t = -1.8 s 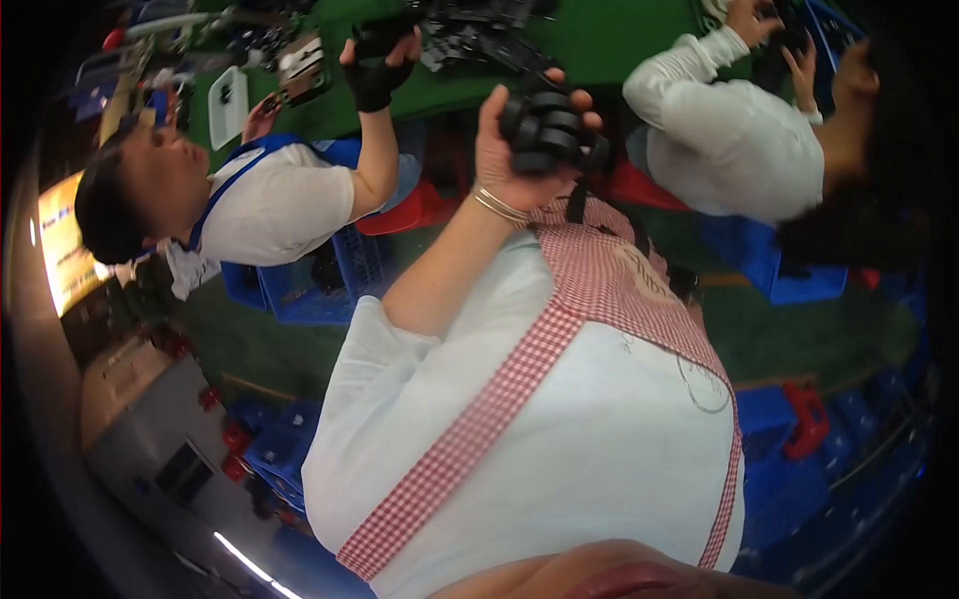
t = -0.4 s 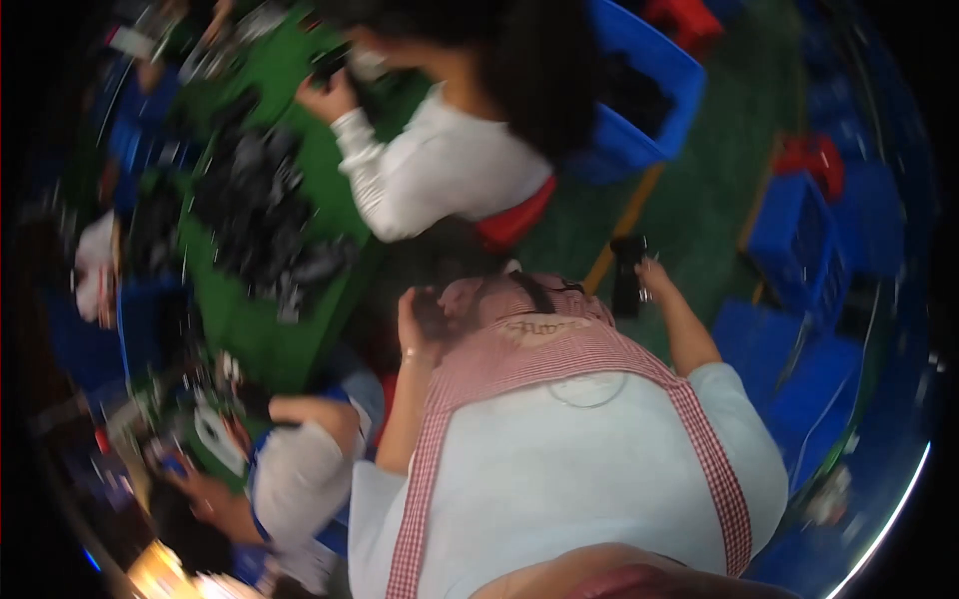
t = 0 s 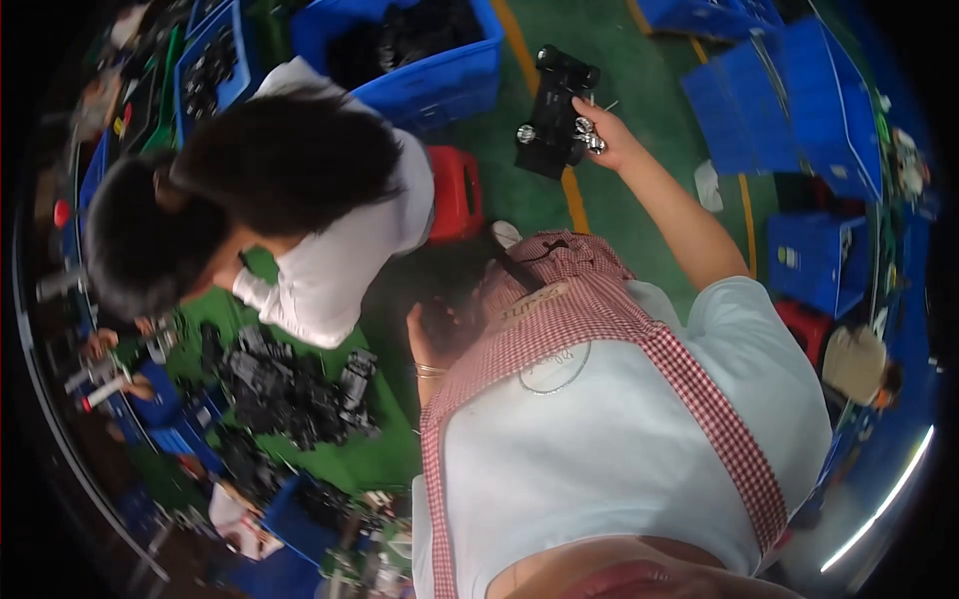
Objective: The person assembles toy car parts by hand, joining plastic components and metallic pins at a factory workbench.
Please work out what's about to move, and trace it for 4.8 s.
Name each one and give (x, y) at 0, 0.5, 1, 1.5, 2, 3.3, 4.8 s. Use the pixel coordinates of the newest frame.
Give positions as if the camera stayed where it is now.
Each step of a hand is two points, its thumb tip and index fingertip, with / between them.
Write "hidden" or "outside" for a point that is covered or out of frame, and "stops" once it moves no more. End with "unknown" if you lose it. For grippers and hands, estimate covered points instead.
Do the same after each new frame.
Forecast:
black toy car chassis: (556, 114) (640, 64) outside outside outside hidden hidden
bunch of black rubber toy tires: (441, 325) (482, 192) (562, 18) outside outside hidden hidden
bunch of chrome wheel hubs with axle pins: (589, 135) (665, 107) outside outside outside hidden hidden
left hand: (418, 305)/(439, 302) (470, 165)/(492, 170) outside/(571, 8) outside outside unknown
right hand: (578, 101)/(563, 99) (664, 72)/(656, 75) outside outside outside unknown

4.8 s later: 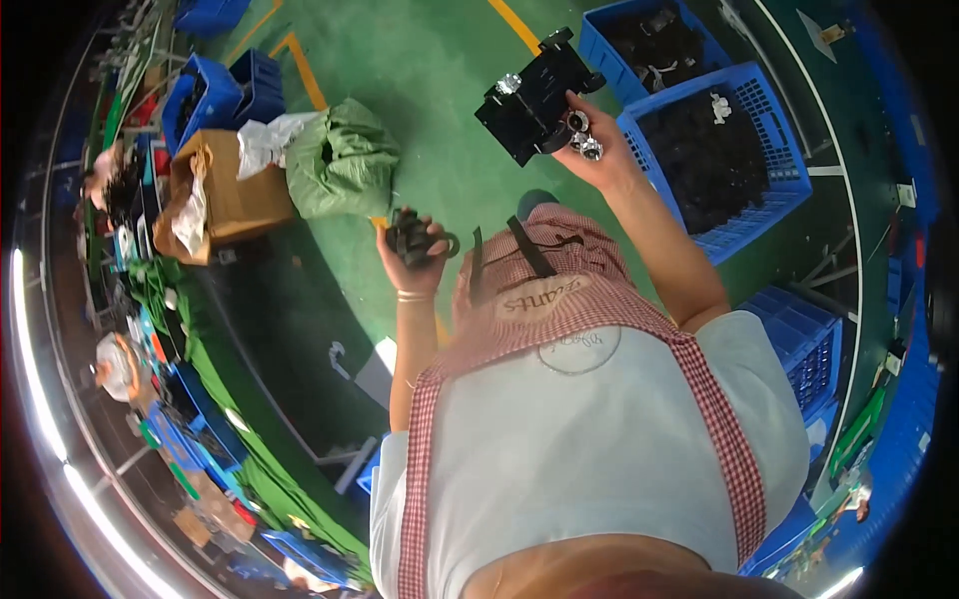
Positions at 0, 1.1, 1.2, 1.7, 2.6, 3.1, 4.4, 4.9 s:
black toy car chassis: (536, 99) outside outside outside outside outside hidden hidden
bunch of black rubber toy tires: (415, 240) outside outside (224, 27) outside outside outside outside
bunch of chrome wheel hubs with axle pins: (581, 135) outside outside outside outside outside hidden hidden
left hand: (380, 227)/(408, 210) outside outside (218, 29)/(224, 24) (200, 31)/(206, 29) outside outside outside
right hand: (570, 95)/(559, 97) outside outside outside outside outside unknown

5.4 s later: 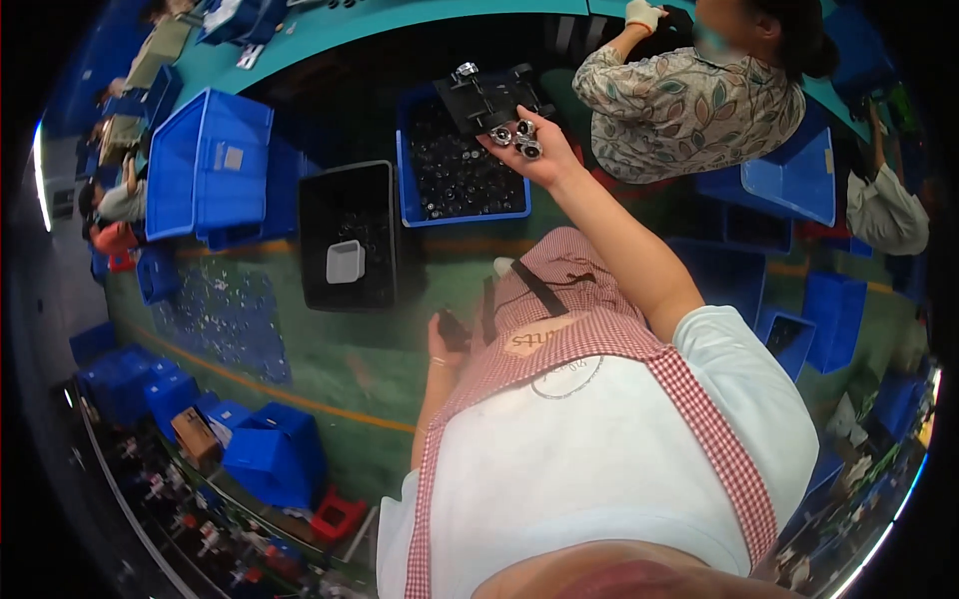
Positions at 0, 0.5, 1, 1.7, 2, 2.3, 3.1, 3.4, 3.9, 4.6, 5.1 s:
black toy car chassis: (489, 100) (463, 31) (478, 25) (485, 26) (468, 37) (461, 93) (409, 20) (407, 3) stops
bunch of black rubber toy tires: (451, 331) (412, 256) (374, 176) (360, 81) (375, 175) (407, 199) (423, 166) (403, 205) (344, 139) (269, 54) (311, 8)
bunch of chrome wheel hubs with axle pins: (518, 139) (485, 60) (493, 56) (499, 59) (488, 66) (488, 116) (413, 33) (426, 43) outside stops
left hand: (439, 315)/(452, 315) (436, 253)/(447, 257) (357, 168)/(375, 162) (334, 83)/(354, 66) (360, 167)/(380, 158) (397, 184)/(414, 185) (417, 146)/(425, 157) (401, 183)/(405, 194) (420, 198)/(417, 216) (277, 51)/(279, 55) (329, 9)/(320, 11)
right hand: (520, 112)/(498, 112) (491, 43)/(474, 46) (502, 41)/(485, 45) (510, 41)/(494, 44) (500, 50)/(485, 56) (491, 99)/(483, 108) (418, 20)/(416, 25) (425, 34)/(420, 42) (473, 7)/outside (422, 47)/(397, 41) (426, 55)/(401, 48)

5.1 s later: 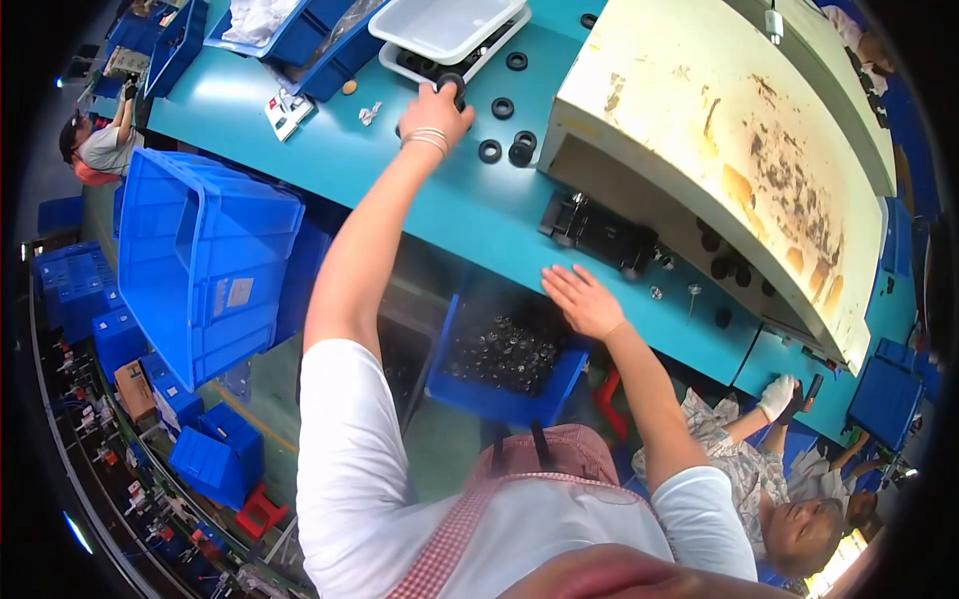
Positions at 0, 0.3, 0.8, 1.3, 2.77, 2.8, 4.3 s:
bunch of black rubber toy tires: (445, 93) (473, 81) outside outside outside outside hidden
bunch of chrome wheel hubs with axle pins: (668, 282) (668, 282) (668, 282) (668, 282) (668, 282) (668, 282) (539, 433)
left hand: (472, 111)/(454, 96) (483, 105)/(473, 86) (468, 4)/(452, 3) outside (446, 191)/(447, 181) (445, 234)/(447, 225) (455, 434)/(453, 427)
right hand: (571, 309)/(548, 281) (568, 307)/(548, 281) (566, 309)/(547, 284) (569, 306)/(547, 280) (565, 300)/(545, 281) (565, 300)/(544, 281) (535, 417)/(535, 414)

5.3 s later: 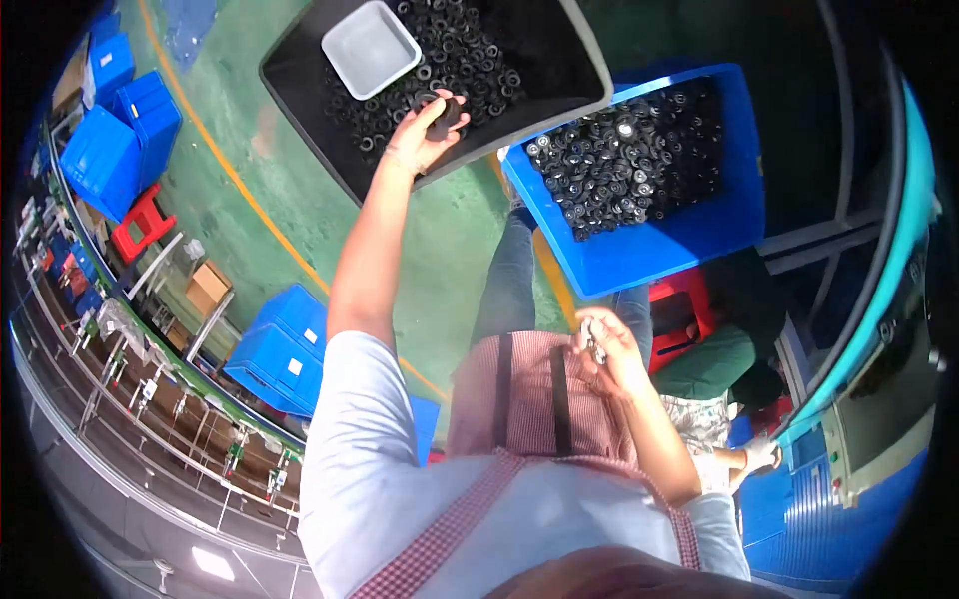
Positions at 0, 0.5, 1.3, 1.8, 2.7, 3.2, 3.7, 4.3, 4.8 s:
bunch of chrome wheel hubs with axle pins: (596, 343) (744, 462) (728, 541) (714, 557) (687, 594) (700, 575) (689, 586) (701, 569) (719, 524)
black rubber toy tire: (442, 118) (715, 439) (725, 541) (713, 570) outside (704, 587) (687, 597) (700, 580) (720, 534)
left hand: (441, 103)/(446, 97) (749, 450)/(761, 395) (727, 552)/(732, 527) (697, 585)/(718, 558) outside (689, 598)/(699, 575) (677, 597)/(683, 584) (687, 585)/(702, 565) (711, 541)/(723, 521)
right hand: (597, 325)/(582, 316) (779, 458)/(762, 435) (718, 556)/(742, 555) (715, 576)/(748, 548) outside/(700, 598) (700, 597)/(707, 580) outside/(692, 595) (694, 596)/(713, 573) (717, 548)/(731, 526)

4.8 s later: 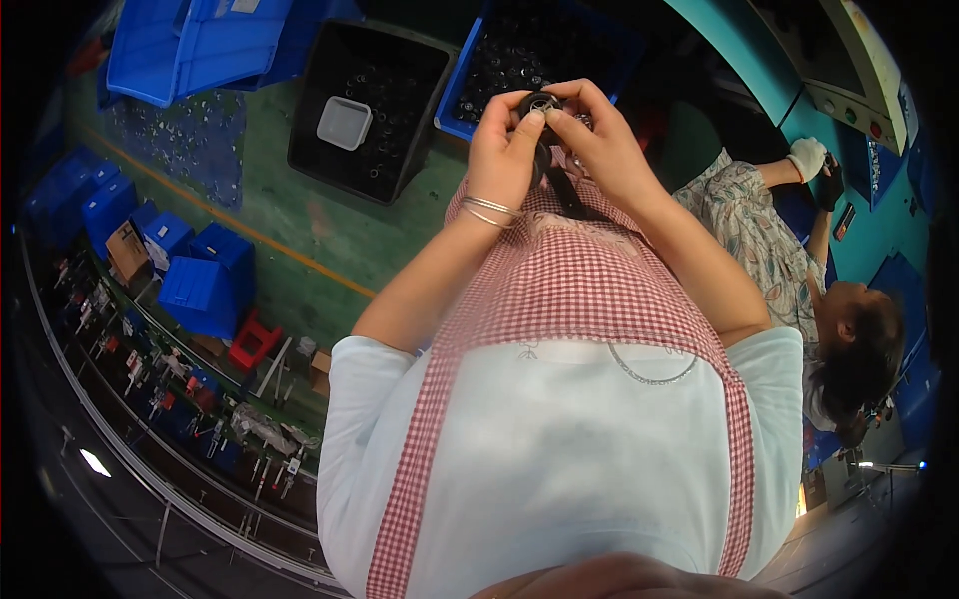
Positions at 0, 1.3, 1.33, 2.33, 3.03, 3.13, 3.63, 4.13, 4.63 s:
bunch of chrome wheel hubs with axle pins: (554, 114) (554, 139) (554, 140) (539, 158) (544, 167) (544, 188) (537, 166) hidden hidden
black rubber toy tire: (539, 108) (531, 117) (531, 119) (524, 146) (534, 154) (537, 173) (537, 167) (515, 143) (577, 116)
left hand: (540, 117)/(541, 105) (531, 135)/(516, 112) (528, 134)/(514, 112) (521, 160)/(515, 140) (528, 167)/(519, 152) (528, 180)/(524, 161) (523, 180)/(509, 150) (522, 158)/(515, 135) (566, 132)/(563, 114)
right hand: (557, 119)/(551, 101) (549, 137)/(545, 106) (547, 136)/(544, 106) (533, 150)/(531, 143) (547, 162)/(542, 160) (545, 178)/(543, 166) (556, 195)/(544, 184) (538, 167)/(532, 145) (574, 144)/(583, 132)

